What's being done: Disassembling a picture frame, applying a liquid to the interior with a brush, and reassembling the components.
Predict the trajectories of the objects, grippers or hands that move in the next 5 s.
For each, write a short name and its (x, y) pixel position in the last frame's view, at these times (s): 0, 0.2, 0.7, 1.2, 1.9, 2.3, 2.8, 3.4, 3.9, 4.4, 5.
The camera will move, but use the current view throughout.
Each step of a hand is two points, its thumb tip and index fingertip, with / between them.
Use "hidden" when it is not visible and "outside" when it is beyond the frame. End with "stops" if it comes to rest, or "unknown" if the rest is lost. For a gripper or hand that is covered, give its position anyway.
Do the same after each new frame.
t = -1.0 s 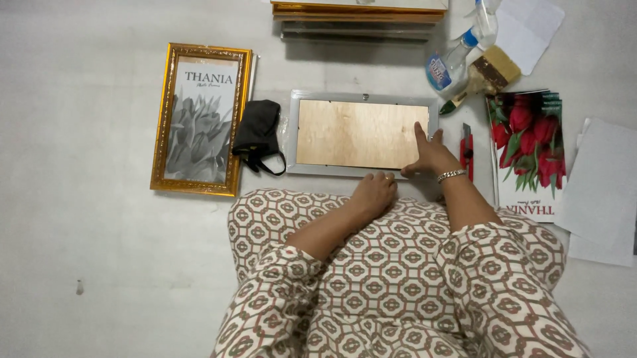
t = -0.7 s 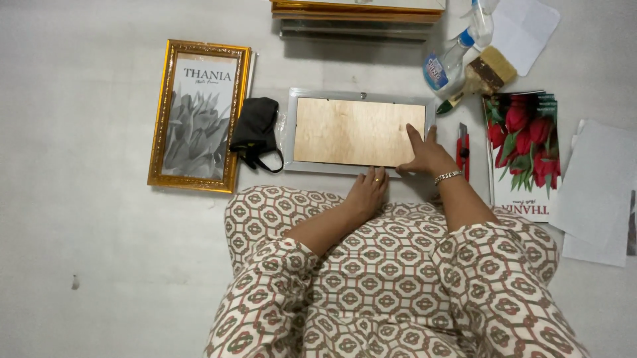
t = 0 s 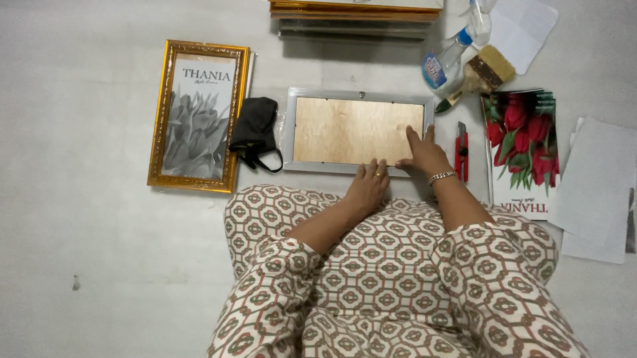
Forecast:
left hand: (385, 194)/(387, 174) (384, 198)/(385, 175) (339, 146)/(339, 131) (309, 154)/(318, 139) (318, 152)/(315, 146) (320, 150)/(318, 146) (324, 146)/(322, 144) (310, 140)/(295, 126) (311, 142)/(300, 127) (312, 143)/(296, 117) (332, 146)/(301, 110)
right hand: (400, 164)/(409, 128) (401, 159)/(410, 130) (401, 156)/(408, 130) (386, 168)/(388, 164) (389, 169)/(390, 166) (386, 171)/(390, 165) (385, 156)/(392, 160) (426, 138)/(430, 133) (425, 138)/(427, 134) (411, 126)/(412, 119) (397, 115)/(398, 105)

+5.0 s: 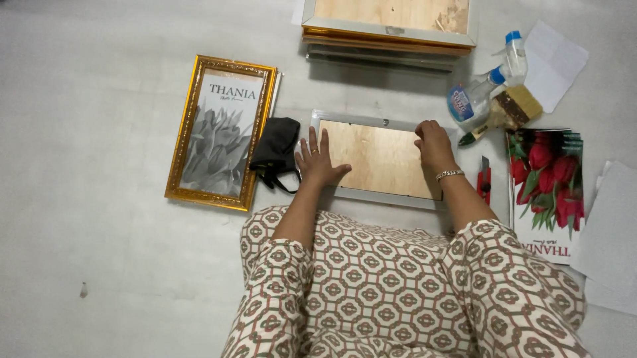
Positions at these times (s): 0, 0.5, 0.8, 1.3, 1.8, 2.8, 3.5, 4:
wide paintbrush with green-tipped wooden handle: (506, 112) (506, 112) (506, 112) (506, 112) (506, 112) (519, 127) (462, 179) (457, 164)
right hand: (415, 142)/(417, 133) (414, 142)/(416, 138) (367, 143)/(369, 125) (352, 138)/(352, 130) (374, 143)/(375, 131) (549, 113)/(559, 112) (452, 171)/(448, 166) (443, 156)/(455, 159)

